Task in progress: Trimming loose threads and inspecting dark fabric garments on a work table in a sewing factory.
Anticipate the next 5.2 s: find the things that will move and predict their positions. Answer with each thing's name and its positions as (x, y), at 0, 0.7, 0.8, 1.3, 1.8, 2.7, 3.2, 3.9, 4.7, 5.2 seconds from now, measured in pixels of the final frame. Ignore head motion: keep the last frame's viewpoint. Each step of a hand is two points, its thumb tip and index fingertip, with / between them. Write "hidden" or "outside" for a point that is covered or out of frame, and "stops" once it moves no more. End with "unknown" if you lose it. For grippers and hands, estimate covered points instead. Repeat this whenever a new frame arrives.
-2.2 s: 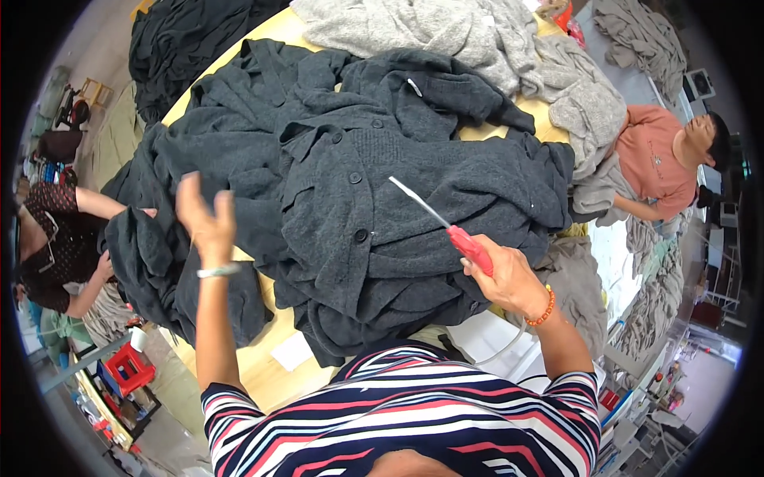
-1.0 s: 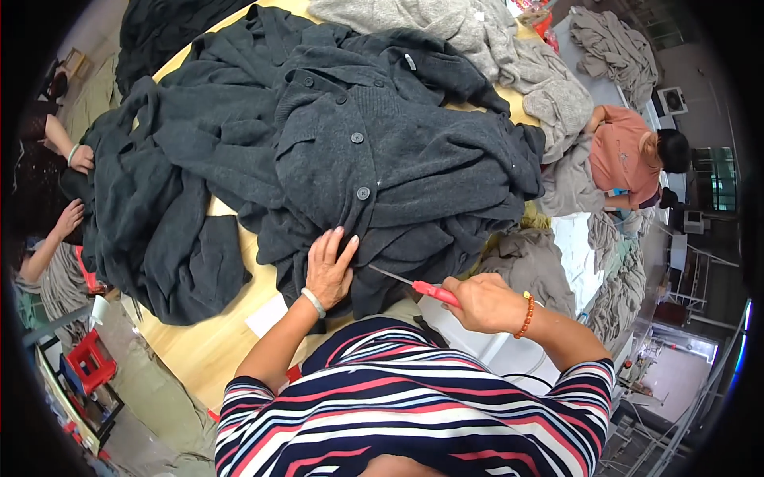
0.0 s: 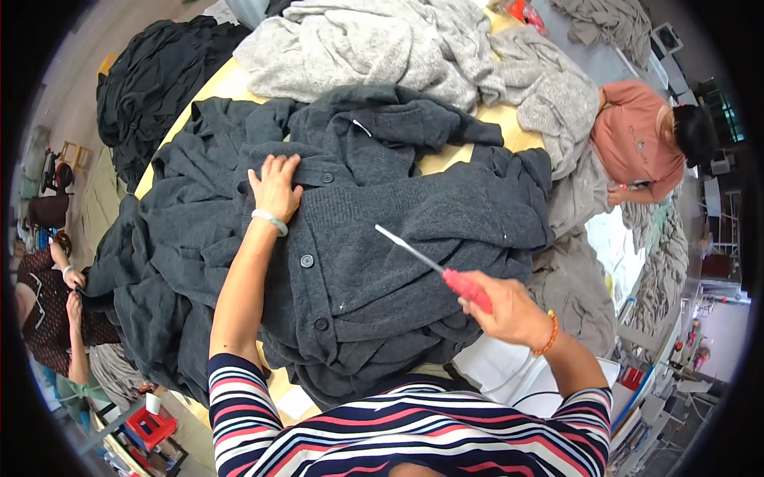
red air blow gun: (461, 284) (448, 258) (441, 266) (419, 278) (416, 291) (484, 238) (465, 224) (527, 230) (563, 217) (473, 222)
dark gray buttoned cardigan: (370, 238) (334, 241) (303, 246) (341, 244) (210, 278) (148, 307) stops
dark gray buttoned cardigan: (370, 364) (370, 364) (370, 364) (370, 364) (370, 364) (370, 364) (425, 264) (342, 258) (315, 290) (340, 254)
left hand: (295, 185)/(290, 155) (169, 240)/(173, 229) (142, 250)/(147, 237) (260, 303)/(249, 283) (65, 369)/(49, 357) (124, 311)/(106, 310) (452, 256)/(422, 201) (141, 258)/(153, 249) (60, 382)/(55, 372) (277, 287)/(263, 247)
right hand: (465, 305)/(457, 280) (454, 278)/(443, 257) (445, 288)/(435, 269) (423, 298)/(425, 289) (423, 309)/(418, 289) (474, 259)/(482, 228) (457, 229)/(450, 231) (514, 244)/(510, 246) (533, 244)/(536, 196) (455, 264)/(463, 202)

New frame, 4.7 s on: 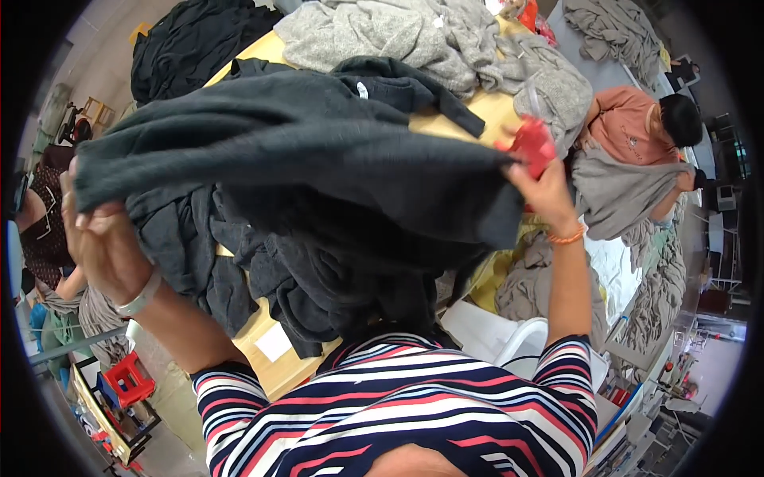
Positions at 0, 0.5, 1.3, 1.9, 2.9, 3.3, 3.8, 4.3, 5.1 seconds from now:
red air blow gun: (534, 143) (462, 157) (447, 195) (439, 233) (496, 247) (510, 232) (488, 200) (312, 238) (231, 130)
dark gray buttoned cardigan: (322, 173) (345, 195) (337, 183) (316, 184) (316, 184) (316, 184) (324, 182) (214, 155) (163, 214)
left hand: (67, 192)/(73, 169) (288, 191)/(284, 155) (331, 129)/(323, 110) (377, 213)/(387, 181) (441, 238)/(461, 217) (438, 227)/(444, 200) (235, 184)/(227, 172) (60, 223)/(67, 189) (155, 320)/(151, 313)
right hand: (509, 165)/(510, 126) (444, 189)/(455, 144) (446, 211)/(451, 177) (453, 246)/(457, 236) (508, 261)/(509, 253) (513, 249)/(512, 239) (490, 217)/(482, 197) (323, 250)/(308, 227) (249, 137)/(251, 129)

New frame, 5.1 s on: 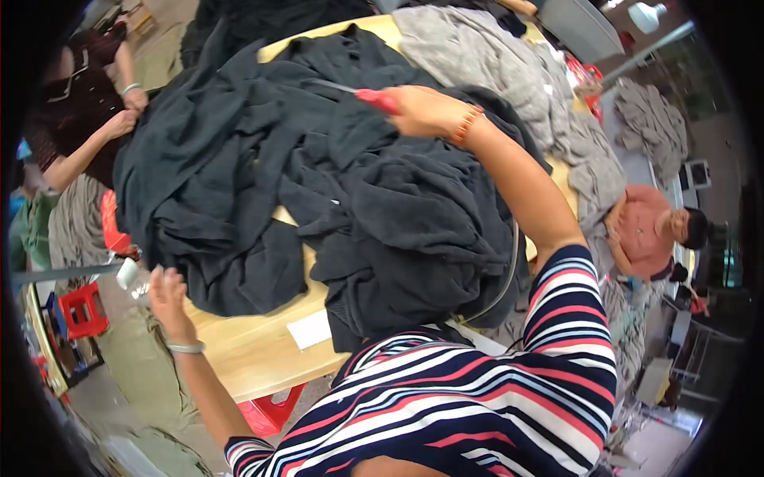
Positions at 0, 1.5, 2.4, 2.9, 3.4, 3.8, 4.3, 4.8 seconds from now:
red air blow gun: (375, 99) (555, 235) (544, 279) (528, 284) (540, 272) hidden hidden hidden
dark gray buttoned cardigan: (418, 221) (455, 207) (437, 216) (449, 210) (485, 207) (543, 239) (610, 225) (534, 252)
left hand: (169, 277)/(162, 265) (470, 184)/(468, 165) (473, 243)/(480, 225) (456, 220)/(455, 192) (454, 183)/(455, 147) (547, 326)/(553, 303) (579, 401)/(600, 384) (521, 234)/(529, 195)
right hand: (399, 118)/(396, 110) (551, 247)/(546, 228) (546, 291)/(544, 274) (532, 294)/(530, 276) (536, 284)/(535, 263) (519, 314)/(511, 296) (534, 284)/(525, 261) (588, 262)/(593, 235)

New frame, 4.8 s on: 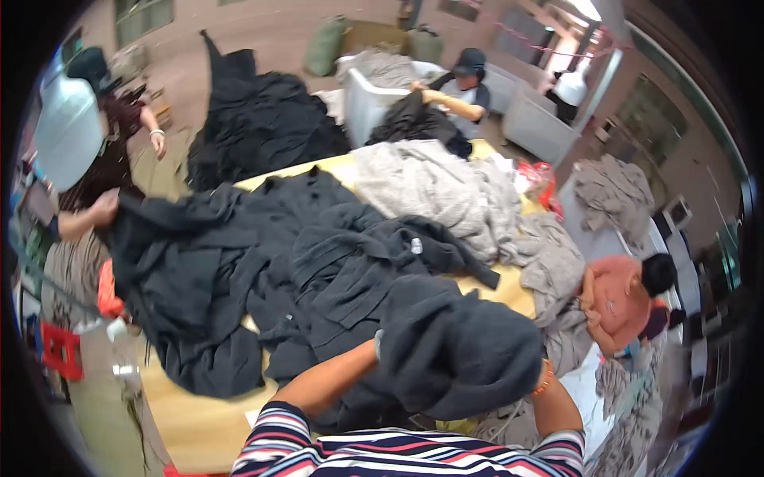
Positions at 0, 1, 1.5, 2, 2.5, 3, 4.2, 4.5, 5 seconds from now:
red air blow gun: hidden (456, 307) (471, 309) (460, 344) (471, 383) (465, 391) (463, 339) (448, 342) (425, 358)
dark gray buttoned cardigan: (454, 346) (224, 251) (224, 251) (224, 251) (224, 251) (224, 251) hidden hidden hidden
dark gray buttoned cardigan: (352, 268) (352, 268) (373, 276) (368, 298) (380, 300) (380, 303) (281, 261) (189, 249) (232, 255)
left hand: (439, 332)/(445, 297) (334, 282)/(327, 265) (390, 303)/(383, 309) (385, 325)/(367, 298) (416, 379)/(412, 352) (385, 349)/(389, 340) (136, 200)/(146, 189) (96, 198)/(87, 182) (246, 278)/(252, 265)
right hand: (512, 346)/(512, 320) (451, 318)/(458, 312) (467, 317)/(471, 306) (468, 352)/(466, 340) (488, 387)/(487, 380) (476, 401)/(475, 392) (458, 345)/(464, 344) (444, 349)/(457, 352) (420, 380)/(435, 369)

